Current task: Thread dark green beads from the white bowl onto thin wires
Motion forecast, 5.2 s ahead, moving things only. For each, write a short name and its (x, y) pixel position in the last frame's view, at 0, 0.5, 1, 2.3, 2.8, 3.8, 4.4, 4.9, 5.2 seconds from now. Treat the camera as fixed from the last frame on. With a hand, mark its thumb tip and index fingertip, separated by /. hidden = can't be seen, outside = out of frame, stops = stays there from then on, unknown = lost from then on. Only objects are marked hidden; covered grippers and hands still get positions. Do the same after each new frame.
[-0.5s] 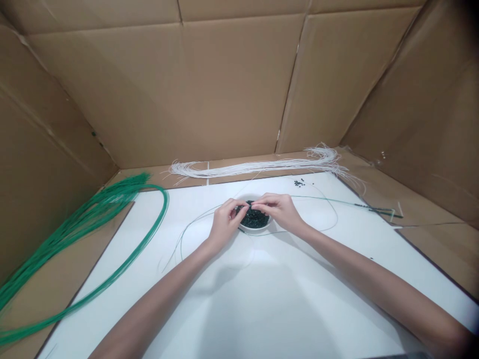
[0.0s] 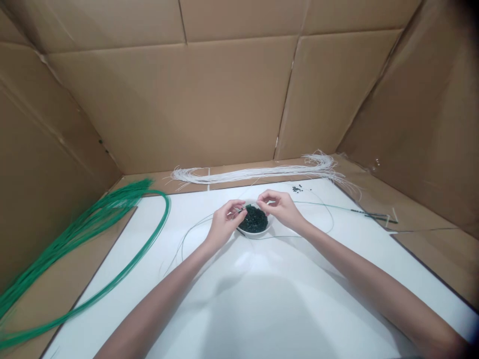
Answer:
thin green wire with dark green beads: (324, 234) (312, 242) (309, 248) (300, 238) (300, 238) (305, 239) (300, 239) stops
left hand: (246, 212)/(246, 204) (243, 205)/(243, 207) (244, 207)/(243, 200) (246, 196)/(247, 196) (249, 199)/(250, 201) (251, 209)/(252, 202) (254, 202)/(253, 202) (252, 201)/(253, 199) (251, 199)/(252, 197)
right hand: (257, 203)/(258, 205) (252, 199)/(252, 202) (254, 185)/(256, 187) (251, 195)/(250, 196) (251, 198)/(250, 198) (256, 192)/(257, 194) (250, 197)/(248, 200) (252, 194)/(250, 199) (252, 194)/(249, 196)

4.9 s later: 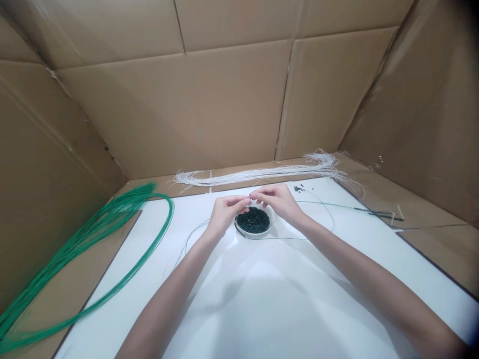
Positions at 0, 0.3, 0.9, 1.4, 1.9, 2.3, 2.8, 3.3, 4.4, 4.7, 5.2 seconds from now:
thin green wire with dark green beads: (299, 238) (299, 238) (299, 238) (299, 238) (298, 238) (297, 238) (294, 238) (286, 237) (287, 236) (294, 237) (298, 238)

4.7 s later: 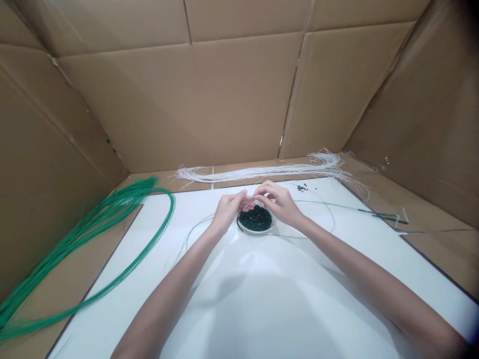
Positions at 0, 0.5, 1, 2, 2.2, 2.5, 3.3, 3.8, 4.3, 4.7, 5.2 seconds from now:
thin green wire with dark green beads: (298, 236) (302, 237) (304, 238) (323, 240) (324, 220) (324, 228) (253, 171) (249, 259) (243, 259) stops
left hand: (250, 192)/(256, 202) (254, 206)/(254, 204) (255, 206)/(257, 206) (210, 168)/(223, 176) (243, 194)/(248, 195) (250, 196)/(248, 199) (218, 184)/(219, 189) (225, 178)/(226, 183) (231, 182)/(235, 186) (225, 175)/(227, 179) (221, 173)/(224, 177)
right hand: (257, 196)/(254, 199) (256, 200)/(254, 203) (258, 202)/(255, 206) (238, 205)/(235, 210) (243, 181)/(238, 183) (239, 179)/(235, 179) (246, 169)/(243, 170) (235, 184)/(231, 188) (243, 180)/(242, 187) (246, 186)/(248, 191) (246, 185)/(248, 189)

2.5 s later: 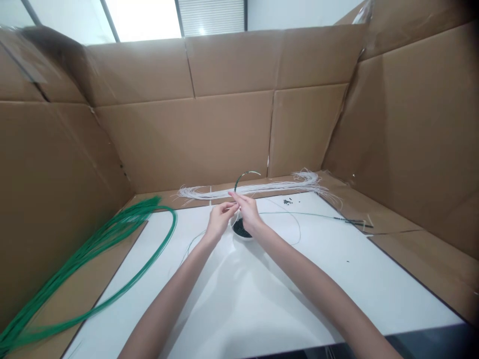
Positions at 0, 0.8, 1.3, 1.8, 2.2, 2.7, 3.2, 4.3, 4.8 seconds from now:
thin green wire with dark green beads: (298, 227) (243, 186) (243, 259) stops
left hand: (241, 206)/(241, 208) (217, 197)/(217, 201) (222, 193)/(222, 197) (226, 196)/(230, 199) (222, 191)/(223, 194) (219, 189)/(221, 193) (220, 191)/(223, 193) (218, 187)/(217, 190) (222, 191)/(219, 194)
right hand: (232, 193)/(230, 193) (238, 185)/(236, 186) (229, 197)/(227, 201) (236, 194)/(236, 200) (239, 199)/(241, 203) (239, 198)/(241, 202) (239, 195)/(239, 202) (240, 196)/(243, 195) (246, 187)/(247, 187)

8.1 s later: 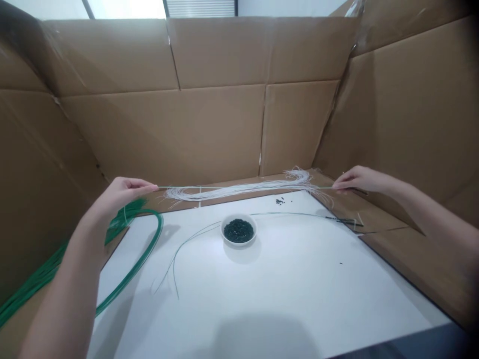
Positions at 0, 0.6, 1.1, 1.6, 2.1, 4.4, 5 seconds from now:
thin green wire with dark green beads: (245, 187) (243, 216) (251, 215) stops
single thin white strand: hidden hidden hidden hidden hidden (423, 72) (263, 75)
left hand: (160, 190)/(157, 192) (177, 219)/(176, 223) (186, 238)/(184, 241) (189, 237)/(184, 242) (214, 206)/(216, 201) (238, 181)/(238, 180) (240, 150)/(246, 152)

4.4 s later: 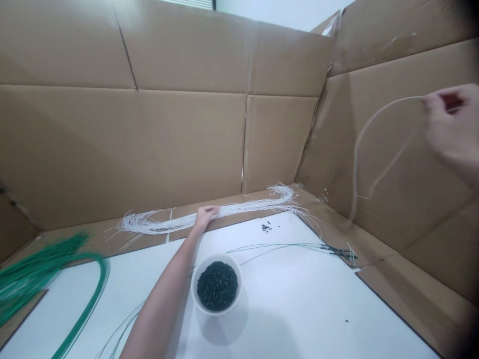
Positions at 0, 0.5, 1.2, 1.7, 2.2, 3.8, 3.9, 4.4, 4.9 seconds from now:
single thin white strand: (415, 98) (245, 79) (138, 180) (92, 234) (111, 272) hidden hidden hidden hidden
left hand: (216, 204)/(216, 202) (216, 178)/(224, 178) outside outside outside (116, 357)/outside outside (90, 298)/(92, 295) (97, 301)/(97, 300)
right hand: (434, 93)/(425, 99) (252, 72)/(258, 81) (244, 148)/(246, 148) (263, 192)/(263, 192) (237, 226)/(238, 230) (78, 306)/(90, 293) (82, 300)/(94, 289) (90, 282)/(99, 280) (96, 281)/(103, 280)

